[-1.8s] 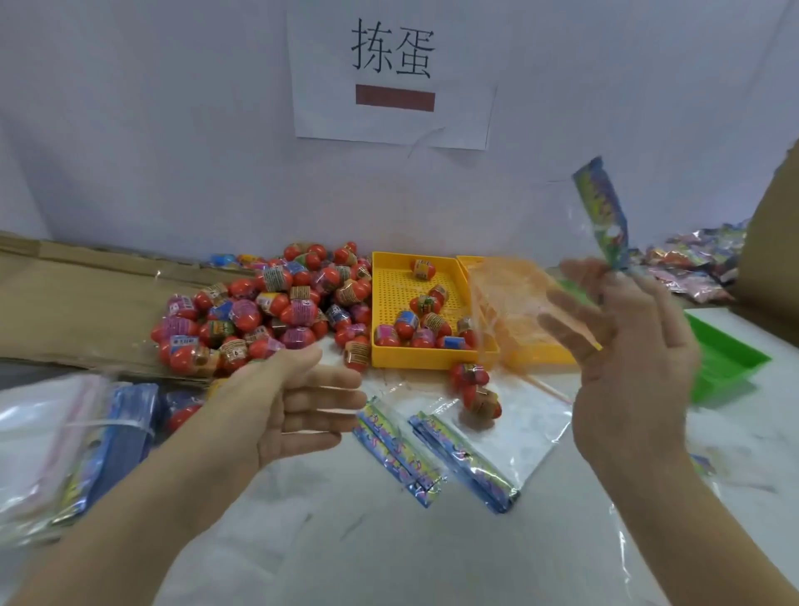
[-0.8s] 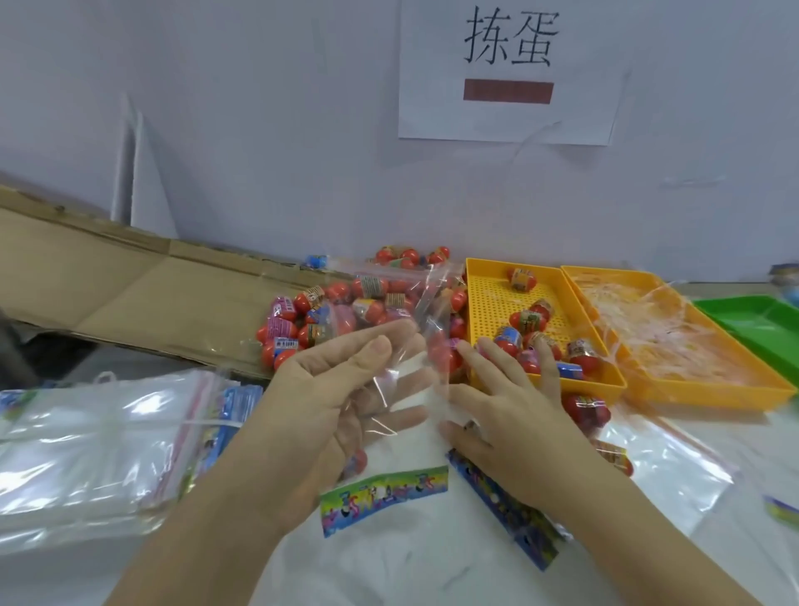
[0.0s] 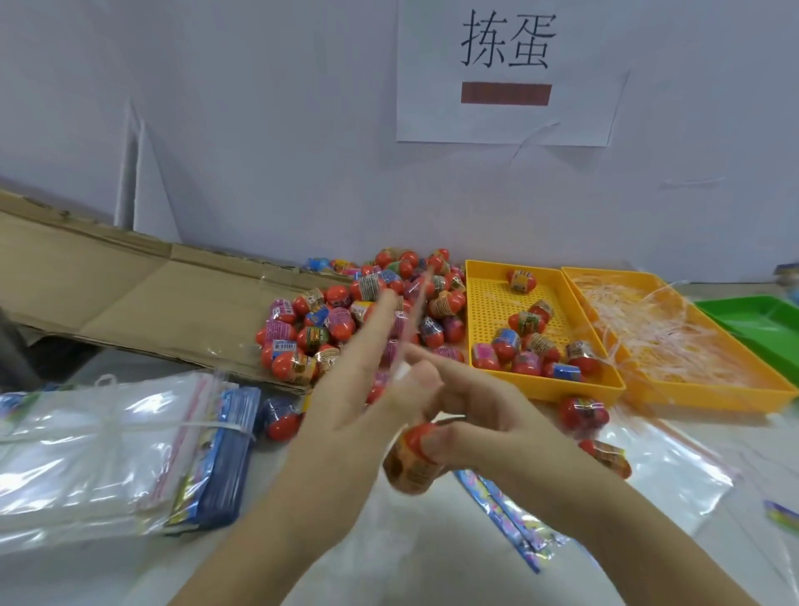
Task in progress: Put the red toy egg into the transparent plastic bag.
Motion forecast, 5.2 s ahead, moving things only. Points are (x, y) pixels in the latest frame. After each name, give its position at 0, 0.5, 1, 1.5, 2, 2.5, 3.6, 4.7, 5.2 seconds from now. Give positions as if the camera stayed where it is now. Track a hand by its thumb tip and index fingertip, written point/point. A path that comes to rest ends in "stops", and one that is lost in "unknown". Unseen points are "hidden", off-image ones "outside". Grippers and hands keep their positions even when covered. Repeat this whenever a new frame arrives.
transparent plastic bag with colorful header: (397, 369) (395, 404) (380, 391) (399, 391) (393, 386) (382, 394) (440, 347) (389, 343) (360, 350)
red toy egg with orange label: (412, 459) (472, 460) (511, 313) (457, 354) (450, 359) (379, 373) (456, 336) (434, 351) (379, 351)
left hand: (463, 357)/(421, 274) (443, 380)/(431, 333) (416, 359)/(407, 350) (452, 402)/(438, 368) (448, 416)/(446, 378) (444, 384)/(427, 357) (437, 370)/(363, 324) (437, 377)/(425, 353) unknown
right hand: (420, 447)/(386, 352) (476, 432)/(379, 379) (538, 323)/(525, 278) (494, 361)/(465, 327) (468, 372)/(467, 340) (445, 390)/(401, 345) (498, 355)/(491, 334) (438, 398)/(416, 397) (464, 360)/(457, 324)

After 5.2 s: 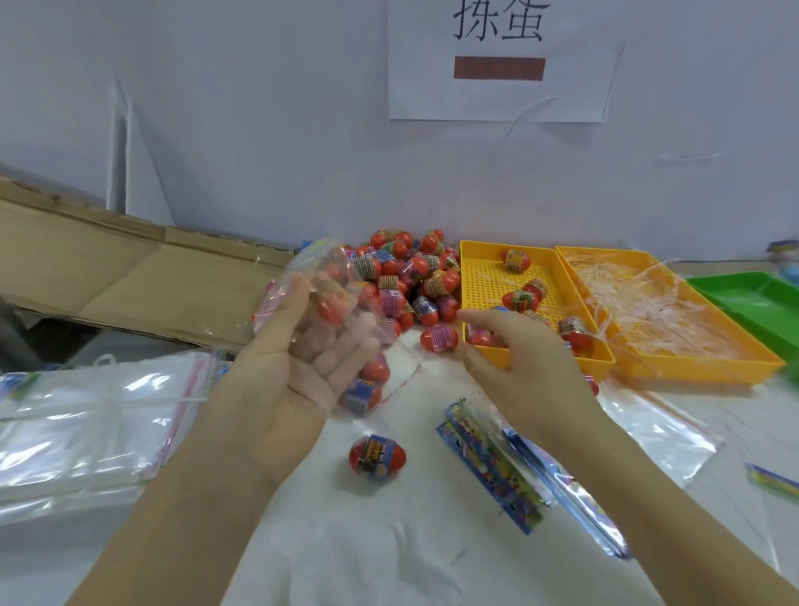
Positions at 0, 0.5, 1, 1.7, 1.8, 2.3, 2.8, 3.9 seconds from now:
transparent plastic bag with colorful header: (353, 324) (327, 331) (324, 333) (342, 328) (348, 325) (354, 334) (358, 335) (406, 311)
red toy egg with orange label: (373, 325) (326, 327) (331, 330) (346, 328) (344, 323) (377, 349) (364, 350) (397, 317)
red toy egg with pink label: (439, 339) (437, 289) (393, 345) (384, 310) (383, 303) (418, 349) (414, 339) (433, 304)
right hand: (457, 335)/(450, 301) (436, 303)/(438, 262) (392, 356)/(397, 330) (418, 318)/(442, 259) (378, 345)/(399, 273) (398, 376)/(392, 301) (395, 358)/(392, 315) (459, 302)/(456, 273)

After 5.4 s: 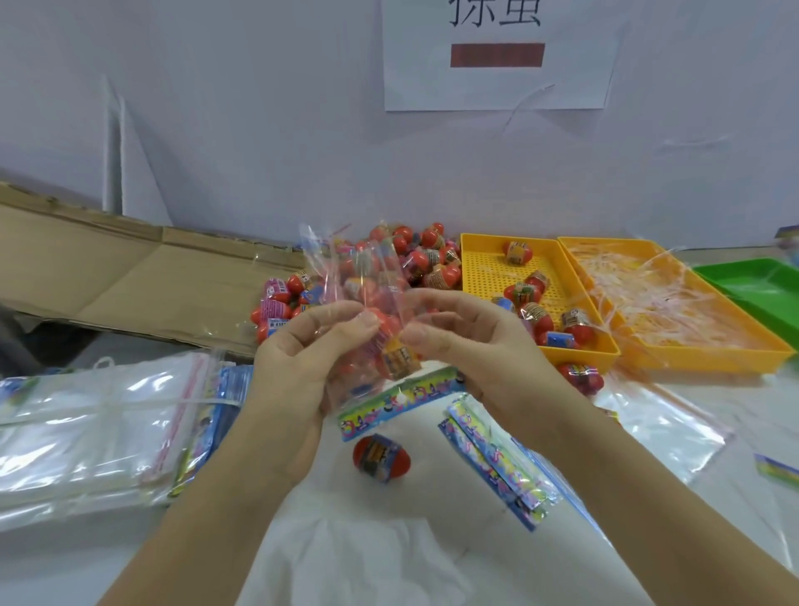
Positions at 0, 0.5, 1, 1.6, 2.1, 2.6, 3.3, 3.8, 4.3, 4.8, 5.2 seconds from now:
transparent plastic bag with colorful header: (375, 331) (379, 328) (386, 337) (319, 268) (378, 299) (420, 342) (420, 345) (276, 299) (307, 299) (372, 319) (376, 328)
red toy egg with orange label: (397, 354) (419, 342) (413, 368) (352, 303) (394, 344) (405, 365) (423, 398) (310, 298) (326, 326) (379, 360) (383, 367)
red toy egg with pink label: (356, 371) (364, 375) (363, 387) (309, 315) (345, 331) (387, 362) (315, 341) (265, 327) (298, 337) (349, 367) (355, 372)
red toy egg with dark multicolor label: (381, 459) (381, 459) (381, 459) (381, 459) (467, 267) (471, 272) (401, 356) (243, 282) (283, 278) (364, 304) (367, 314)
red toy egg with blue label: hidden hidden hidden (356, 397) (356, 397) (356, 397) (356, 397) (356, 397) (414, 198) (393, 238) (410, 242)
left hand: (377, 334)/(375, 315) (399, 331)/(383, 302) (394, 332)/(361, 275) (315, 290)/(327, 294) (408, 350)/(377, 286) (434, 393)/(425, 312) (433, 359)/(441, 337) (238, 243)/(271, 269) (297, 279)/(306, 268) (367, 310)/(377, 290) (370, 304)/(385, 290)
right hand: (409, 341)/(396, 300) (387, 367)/(392, 329) (372, 371)/(371, 338) (395, 396)/(380, 383) (472, 282)/(493, 236) (475, 281)/(478, 238) (411, 326)/(393, 330) (363, 381)/(350, 340) (416, 207)/(428, 188) (389, 246)/(389, 233) (413, 240)/(414, 234)

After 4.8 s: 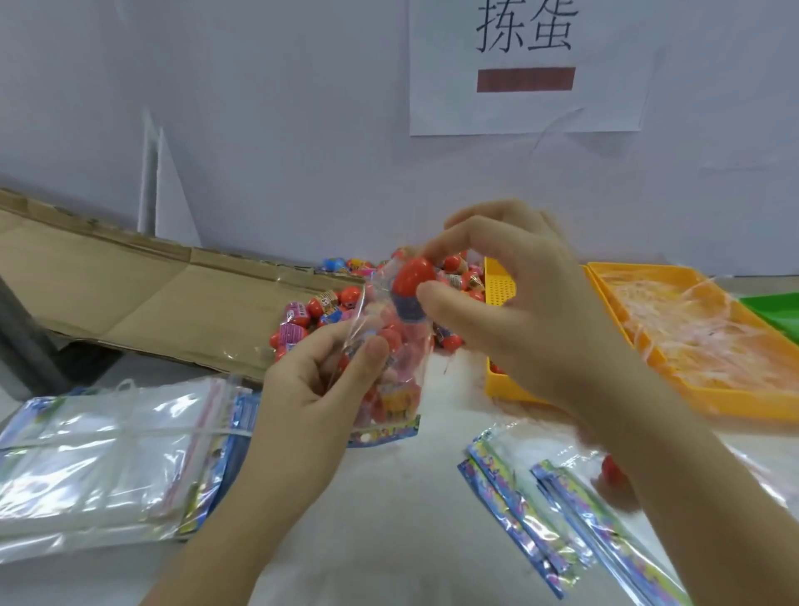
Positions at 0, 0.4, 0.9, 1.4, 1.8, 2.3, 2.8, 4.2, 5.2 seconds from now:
transparent plastic bag with colorful header: (390, 356) (394, 365) (409, 369) (410, 372) (399, 363) (399, 370) (391, 382) (392, 429) (384, 406)
red toy egg with orange label: (396, 401) (401, 408) (411, 415) (413, 417) (414, 405) (416, 403) (416, 415) (405, 473) (410, 443)
red toy egg with pink label: (365, 407) (370, 412) (382, 417) (381, 419) (375, 408) (374, 415) (366, 427) (376, 471) (356, 442)
red toy egg with dark multicolor label: (381, 347) (385, 358) (396, 365) (399, 370) (387, 359) (368, 356) (374, 377) (398, 420) (362, 383)
red toy egg with blue label: (413, 289) (431, 294) (422, 319) (440, 353) (418, 337) (421, 355) (420, 382) (423, 428) (409, 395)
left hand: (385, 347)/(396, 325) (388, 342)/(405, 325) (391, 357)/(411, 337) (392, 356)/(409, 331) (374, 344)/(395, 318) (395, 356)/(395, 315) (397, 360)/(382, 314) (385, 355)/(384, 288) (330, 331)/(347, 298)
right hand: (409, 286)/(410, 270) (435, 281)/(436, 271) (416, 320)/(409, 298) (426, 313)/(429, 326) (409, 323)/(423, 236) (392, 313)/(391, 310) (385, 344)/(382, 336) (404, 287)/(407, 306) (519, 287)/(520, 293)

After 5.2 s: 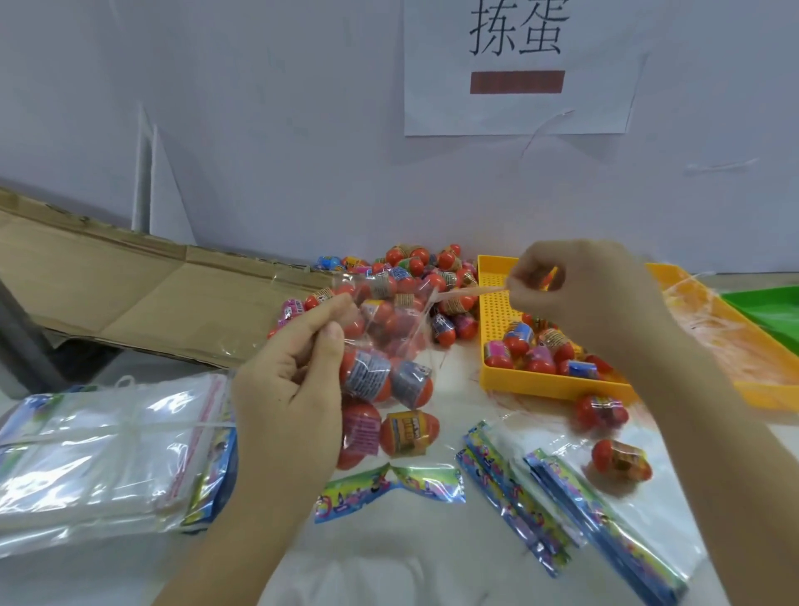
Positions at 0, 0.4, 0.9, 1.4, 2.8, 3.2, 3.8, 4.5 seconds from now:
transparent plastic bag with colorful header: (385, 397) (378, 393) (396, 412) (391, 408) (375, 381) (375, 362) (388, 371) (386, 389)
red toy egg with orange label: (409, 432) (400, 425) (415, 452) (411, 444) (400, 410) (409, 383) (418, 395) (418, 400)
red toy egg with pink label: (357, 432) (348, 429) (364, 444) (359, 439) (352, 416) (358, 390) (366, 403) (361, 406)
red toy egg with dark multicolor label: (365, 374) (352, 374) (380, 386) (372, 381) (351, 362) (347, 337) (358, 346) (364, 351)
red toy egg with blue label: (411, 384) (401, 378) (424, 400) (419, 393) (400, 370) (399, 339) (407, 344) (417, 353)
thin adhesive backing strip: (474, 291) (416, 289) (457, 303) hidden hidden hidden hidden hidden
left hand: (331, 325)/(348, 293) (320, 325)/(338, 298) (355, 339)/(376, 308) (346, 331)/(366, 302) (323, 314)/(326, 289) (320, 320)/(332, 309) (335, 328)/(351, 307) (338, 321)/(365, 329)
right hand: (512, 283)/(513, 288) (584, 271)/(591, 278) (472, 293)/(453, 271) (609, 242)/(595, 220) (373, 348)/(376, 340) (401, 316)/(401, 311) (417, 329)/(419, 312) (424, 329)/(432, 322)

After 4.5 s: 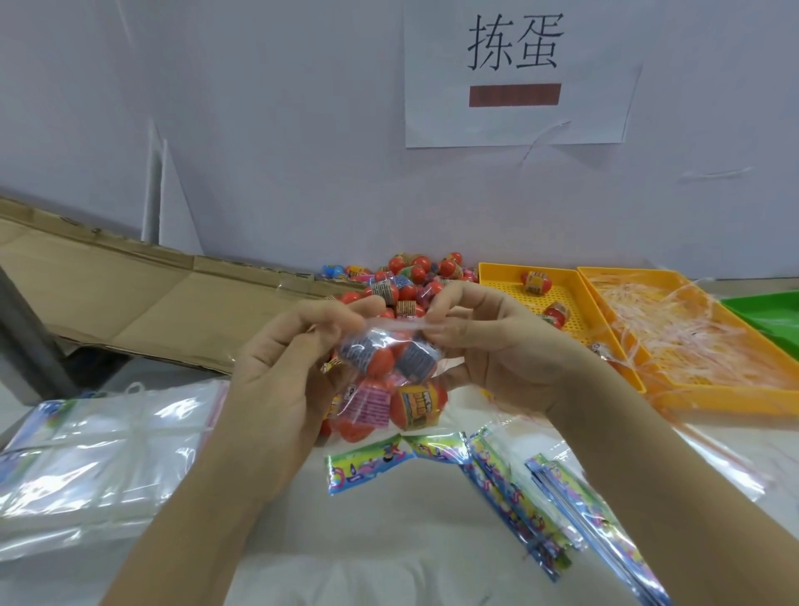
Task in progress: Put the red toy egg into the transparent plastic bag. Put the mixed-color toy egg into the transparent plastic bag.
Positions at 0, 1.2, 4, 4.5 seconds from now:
transparent plastic bag with colorful header: (387, 394) (388, 376) hidden hidden
red toy egg with orange label: (418, 404) (413, 382) hidden hidden
red toy egg with dark multicolor label: (366, 356) (361, 340) hidden hidden
red toy egg with blue label: (417, 359) (407, 336) hidden hidden
left hand: (341, 328)/(366, 334) (375, 373)/(345, 358) unknown
right hand: (424, 335)/(431, 329) (410, 318)/(398, 295) unknown

